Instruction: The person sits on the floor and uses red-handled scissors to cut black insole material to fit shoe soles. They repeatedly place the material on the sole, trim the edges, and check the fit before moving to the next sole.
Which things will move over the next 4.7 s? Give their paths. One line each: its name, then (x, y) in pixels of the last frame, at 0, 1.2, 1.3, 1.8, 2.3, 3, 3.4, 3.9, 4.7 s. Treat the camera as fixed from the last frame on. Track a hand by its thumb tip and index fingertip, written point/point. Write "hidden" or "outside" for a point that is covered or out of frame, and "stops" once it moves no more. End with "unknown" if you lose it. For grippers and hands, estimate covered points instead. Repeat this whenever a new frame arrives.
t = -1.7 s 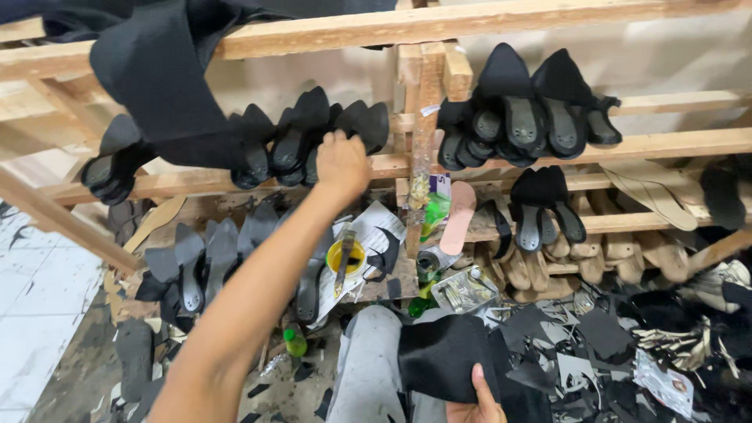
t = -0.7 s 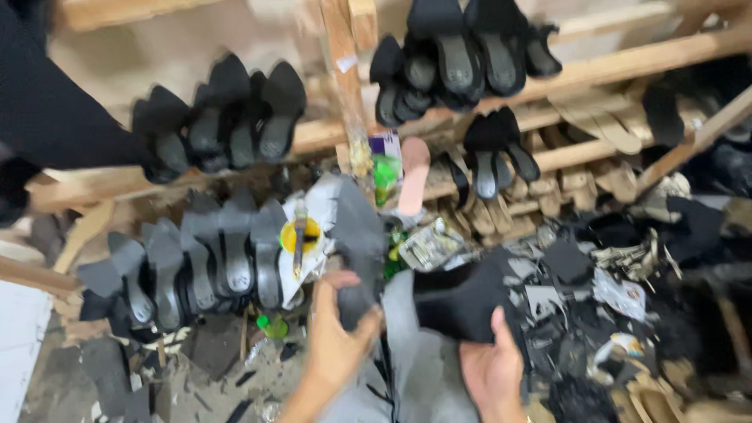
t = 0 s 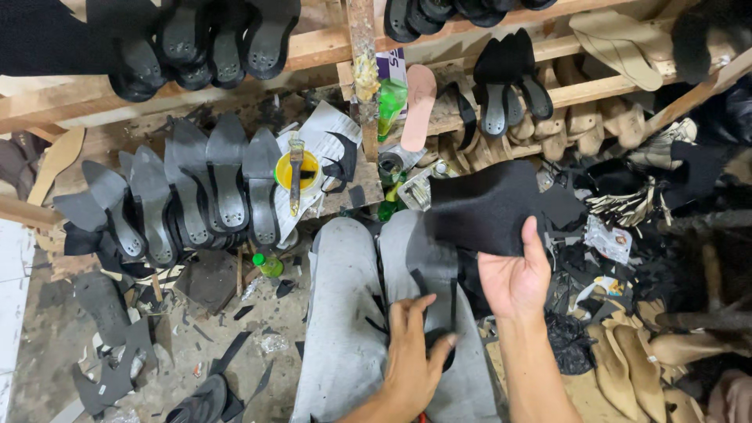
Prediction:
black pointed shoe sole: (436, 286) (443, 312) (443, 312) (443, 312) (443, 312) (443, 312) (443, 312) (440, 306) (427, 295)
black fabric sheet: (486, 211) (456, 251) (458, 250) (461, 247) (461, 250) (457, 251) (449, 250) (448, 249) (468, 244)
left hand: (449, 337)/(429, 298) (410, 272)/(411, 216) (411, 271)/(412, 215) (414, 269)/(416, 212) (413, 271)/(413, 216) (413, 272)/(413, 216) (426, 278)/(407, 235) (430, 295)/(405, 264) (423, 298)/(427, 289)
right hand: (534, 221)/(517, 192) (496, 269)/(495, 247) (497, 268)/(495, 246) (504, 264)/(502, 243) (504, 268)/(503, 248) (495, 266)/(495, 251) (486, 267)/(480, 257) (443, 284)/(461, 282) (386, 219)/(394, 168)

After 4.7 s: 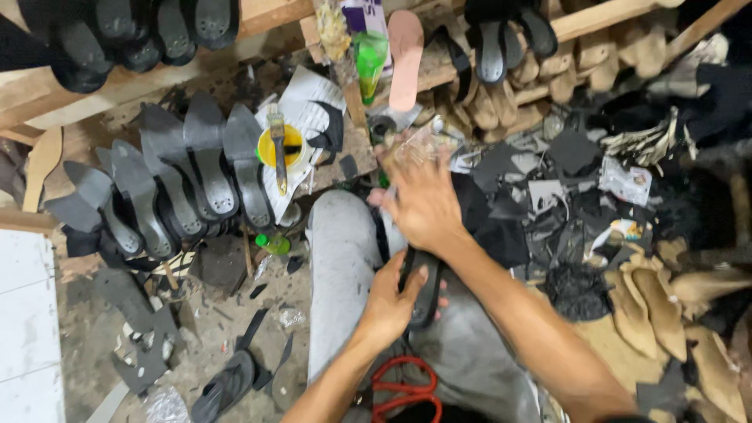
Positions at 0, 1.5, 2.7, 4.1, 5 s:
black pointed shoe sole: (423, 268) (407, 266) (357, 277) (333, 261) (328, 268)
black fabric sheet: (463, 209) (411, 203) (383, 211) (385, 202) (387, 203)
red-handled scissors: (390, 391) (390, 391) (425, 334) (401, 244) (379, 224)
left hand: (421, 270)/(425, 260) (416, 280)/(395, 252) (337, 236)/(329, 226) (327, 222)/(323, 212) (325, 227)/(318, 218)
right hand: (372, 191)/(373, 133) (399, 180)/(404, 153) (441, 326)/(406, 356) (406, 238)/(411, 279) (380, 216)/(378, 258)

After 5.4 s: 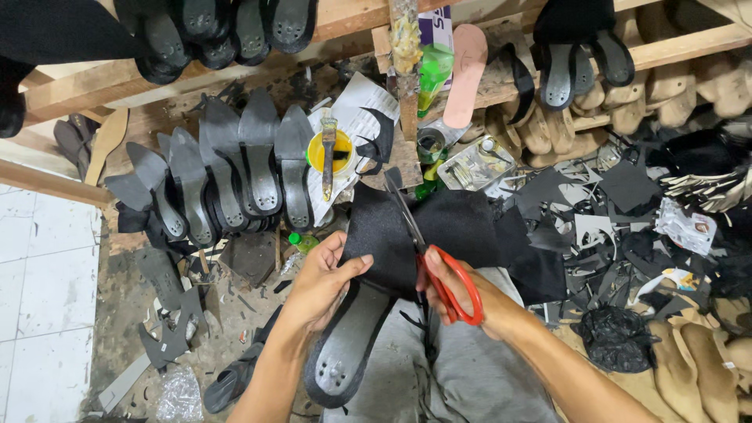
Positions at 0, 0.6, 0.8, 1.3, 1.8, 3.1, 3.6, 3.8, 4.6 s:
black pointed shoe sole: (364, 308) (315, 278) (318, 266) (315, 259) (304, 240) (270, 251) (474, 350) (453, 351) (454, 349)
red-handled scissors: (430, 258) (454, 296) (451, 311) (445, 319) (452, 332) (445, 414) outside stops
left hand: (367, 262)/(368, 241) (296, 257)/(319, 240) (339, 295)/(330, 238) (348, 268)/(327, 232) (328, 256)/(319, 227) (280, 259)/(276, 224) (393, 345)/(420, 313) (414, 325)/(412, 314) (404, 303)/(403, 300)
right hand: (435, 251)/(424, 290) (468, 288)/(459, 328) (467, 305)/(450, 338) (462, 317)/(441, 339) (454, 342)/(456, 351) outside/(432, 399) (480, 309)/(467, 289) (457, 319)/(454, 304) (475, 312)/(481, 342)

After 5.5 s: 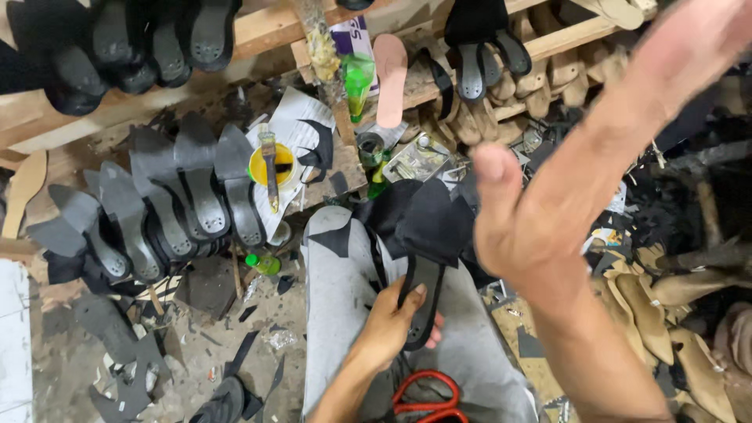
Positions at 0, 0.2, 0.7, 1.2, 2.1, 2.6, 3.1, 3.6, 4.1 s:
black pointed shoe sole: (428, 264) (426, 278) (393, 262) (440, 246) (414, 237) (409, 235) (480, 215) (506, 119) (491, 36)
black fabric sheet: (390, 209) (390, 209) (390, 209) (390, 209) (390, 209) (390, 209) (390, 209) (348, 128) (332, 109)
left hand: (422, 285)/(431, 292) (427, 284)/(435, 288) (379, 291)/(381, 277) (384, 240)/(348, 193) (330, 242)/(333, 219) (378, 249)/(399, 239) (372, 266)/(366, 242) (387, 241)/(377, 235) (384, 240)/(376, 235)
right hand: (429, 169)/(502, 88) (362, 204)/(378, 141) (411, 299)/(412, 294) (461, 306)/(434, 275) (415, 308)/(423, 278) (417, 305)/(413, 270) (498, 238)/(485, 227) (497, 127)/(494, 122) (435, 177)/(435, 167)

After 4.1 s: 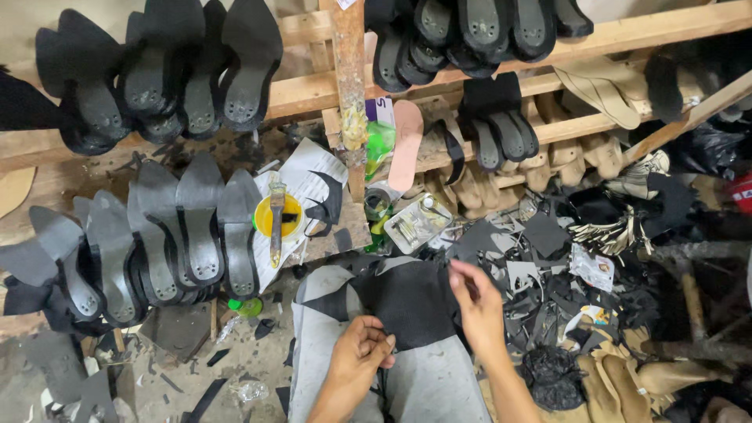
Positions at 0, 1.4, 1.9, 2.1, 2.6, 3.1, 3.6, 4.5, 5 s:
black pointed shoe sole: (250, 62) (250, 62) (250, 62) (251, 51) (296, 112) (438, 385) outside stops
black fabric sheet: (407, 303) (428, 357) (438, 327) (442, 327) (455, 317) (476, 256) (479, 288) (452, 346) (446, 341)
left hand: (391, 339)/(383, 330) (388, 372)/(367, 312) (297, 277)/(291, 257) (273, 107)/(245, 84) (326, 199)/(289, 153) outside/(430, 403) (397, 383)/(374, 331) (394, 360)/(391, 306) (390, 356)/(384, 303)
right hand: (455, 278)/(454, 264) (496, 349)/(474, 317) (482, 329)/(478, 295) (459, 342)/(454, 314) (477, 324)/(468, 303) (501, 267)/(500, 238) (498, 303)/(490, 269) (496, 387)/(502, 355) (487, 378)/(490, 346)

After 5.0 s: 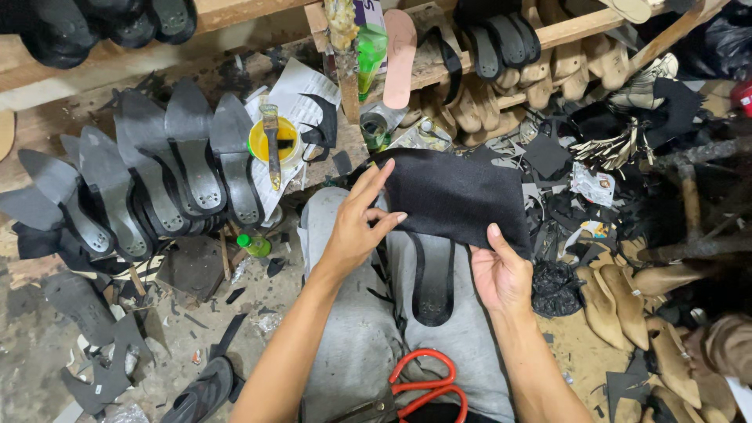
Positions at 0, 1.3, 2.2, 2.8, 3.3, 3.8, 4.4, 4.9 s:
black pointed shoe sole: (432, 258) (432, 258) (440, 247) (404, 228) (377, 213) (368, 212) (380, 240) (363, 235)
black fabric sheet: (454, 200) (449, 194) (436, 193) (424, 184) (415, 178) (404, 178) (399, 177) (391, 170)
left hand: (401, 216)/(393, 163) (422, 227)/(370, 176) (441, 251)/(428, 229) (448, 215)/(428, 197) (450, 214)/(432, 204) (405, 188)/(398, 191) (390, 201)/(381, 190) (365, 175)/(351, 184)
right hand: (493, 227)/(495, 201) (489, 216)/(484, 196) (429, 144)/(479, 68) (366, 157)/(369, 90) (395, 140)/(416, 80) (395, 152)/(397, 107) (457, 141)/(463, 113) unknown

